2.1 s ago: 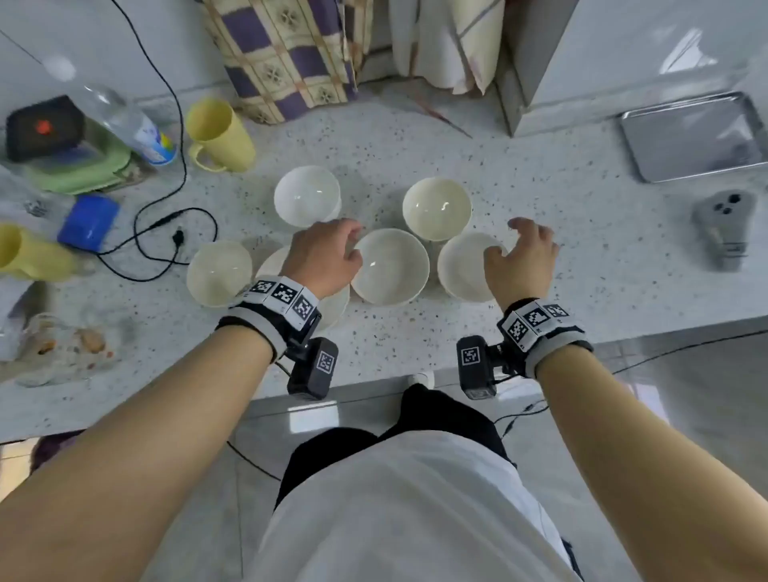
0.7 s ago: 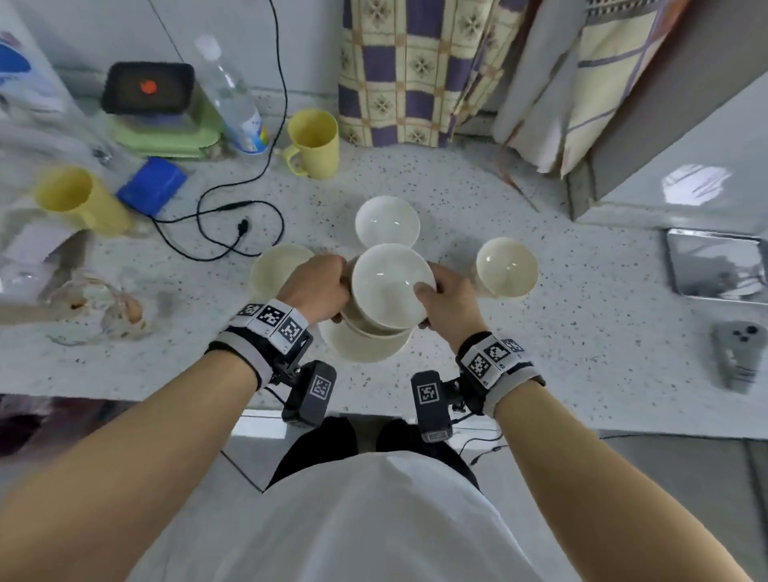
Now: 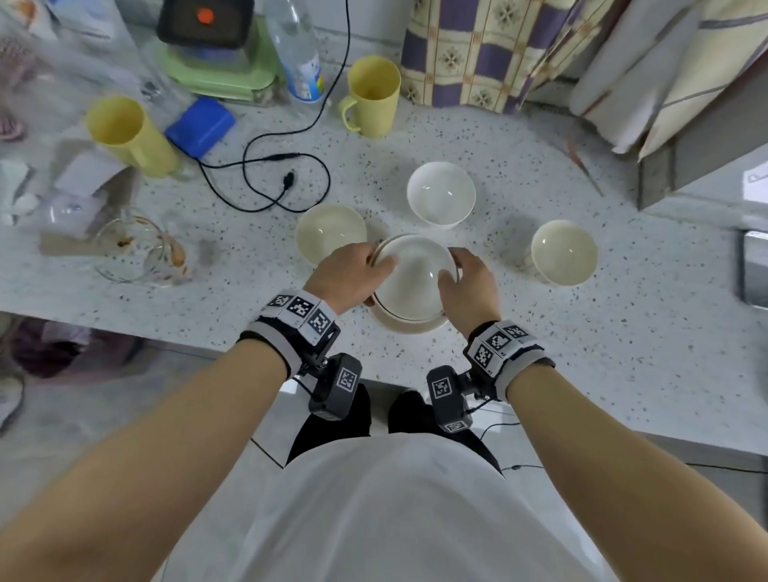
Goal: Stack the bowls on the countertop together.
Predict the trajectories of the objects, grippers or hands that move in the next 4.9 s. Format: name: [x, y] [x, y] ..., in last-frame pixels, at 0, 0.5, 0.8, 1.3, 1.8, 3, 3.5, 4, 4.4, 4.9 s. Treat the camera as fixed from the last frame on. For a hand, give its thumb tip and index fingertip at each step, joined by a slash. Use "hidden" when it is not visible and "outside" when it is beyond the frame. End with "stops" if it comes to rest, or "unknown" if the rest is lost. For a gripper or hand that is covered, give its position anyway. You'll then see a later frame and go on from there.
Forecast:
small bright white bowl: [440, 193] [440, 193] [440, 193] [440, 193] [440, 193] hidden [441, 200] [405, 282] [407, 286] [415, 283]
small cream bowl: [330, 234] [330, 234] [330, 234] [330, 234] [335, 237] [439, 191] [442, 193] [408, 273] stops
left hand: [391, 254]/[385, 271] [369, 285]/[373, 256] [368, 287]/[371, 252] [362, 252]/[352, 234] [316, 232]/[301, 204] [411, 176]/[424, 166] [414, 183]/[419, 161] [374, 267]/[388, 248] [378, 267]/[388, 244] [418, 327]/[385, 235]
right hand: [446, 269]/[441, 253] [448, 285]/[447, 270] [442, 291]/[440, 264] [433, 268]/[438, 256] [473, 244]/[471, 235] [465, 206]/[464, 187] [477, 203]/[464, 191] [435, 288]/[431, 252] [441, 293]/[441, 252] [523, 249]/[546, 232]

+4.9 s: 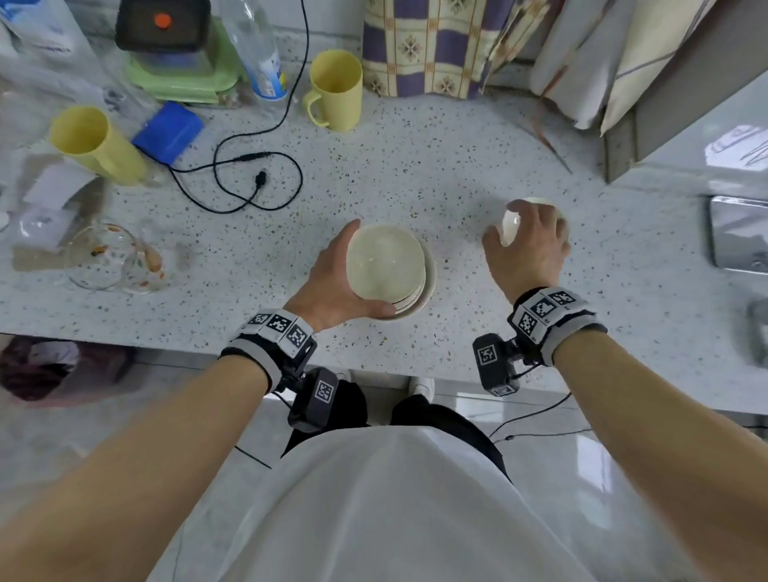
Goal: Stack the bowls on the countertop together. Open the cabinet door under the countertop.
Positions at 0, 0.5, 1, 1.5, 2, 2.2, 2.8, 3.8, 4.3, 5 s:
cream bowl with striped outside: [534, 223] [513, 223] [448, 202] [391, 247] [388, 250] [387, 252] [386, 254] [389, 264] stops
left hand: [394, 310]/[355, 223] [401, 309]/[347, 229] [405, 301]/[361, 237] [409, 307]/[369, 235] [395, 310]/[352, 232] [397, 313]/[357, 234] [399, 317]/[368, 235] [365, 331]/[334, 258] [316, 438]/[302, 387] [234, 395]/[235, 350]
right hand: [492, 226]/[513, 208] [495, 246]/[531, 202] [426, 241]/[452, 167] [365, 289]/[380, 211] [365, 298]/[381, 211] [368, 302]/[375, 219] [361, 300]/[375, 219] [360, 317]/[402, 240] [400, 416]/[410, 375] [322, 383]/[325, 385]

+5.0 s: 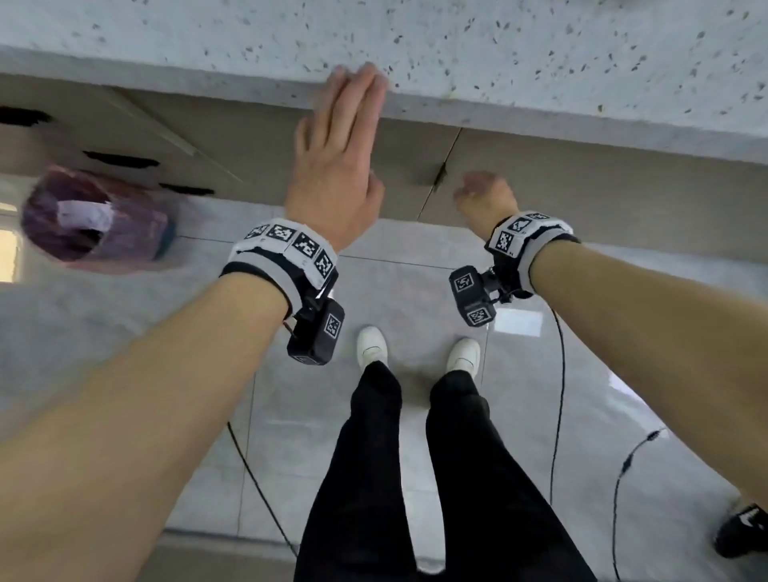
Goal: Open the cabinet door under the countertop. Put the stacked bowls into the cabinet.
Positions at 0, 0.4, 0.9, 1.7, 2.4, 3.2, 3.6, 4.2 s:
large shallow white bowl: outside outside outside outside outside outside outside [586, 307]
medium white bowl: outside outside outside outside outside outside [758, 106] hidden
small bright white bowl: outside outside outside outside outside outside outside [591, 277]
small cream bowl: outside outside outside outside outside outside outside [602, 274]
cream bowl with striped outside: outside outside outside outside outside outside outside [623, 268]
gray-beige cabinet door: [588, 192] [589, 193] [624, 247] [684, 310] [744, 332] stops
left hand: [364, 173]/[370, 83] [368, 174]/[370, 84] [421, 202]/[404, 106] [483, 207]/[470, 123] outside outside outside [588, 330]/[574, 241]
right hand: [461, 196]/[462, 204] [426, 191]/[433, 202] [486, 335]/[488, 362] [671, 448]/[673, 449] outside outside outside [612, 277]/[614, 268]

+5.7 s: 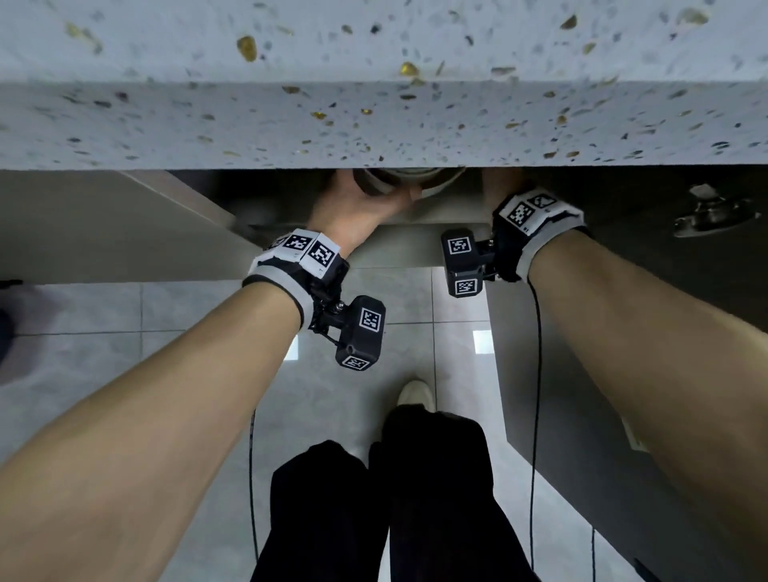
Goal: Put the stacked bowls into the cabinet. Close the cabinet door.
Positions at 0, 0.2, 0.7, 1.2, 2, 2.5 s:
gray-beige cabinet door: [624, 384] [624, 384] [624, 384] [642, 365] [540, 344] [505, 270]
left hand: [416, 188]/[370, 155] [404, 250]/[349, 184] [294, 370]/[384, 313] [28, 344]/[105, 141] [54, 327]/[136, 286] [247, 570]/[322, 486]
right hand: [474, 173]/[491, 164] [502, 199]/[506, 189] [644, 347]/[586, 306] outside outside/[653, 447] [563, 475]/[459, 349]

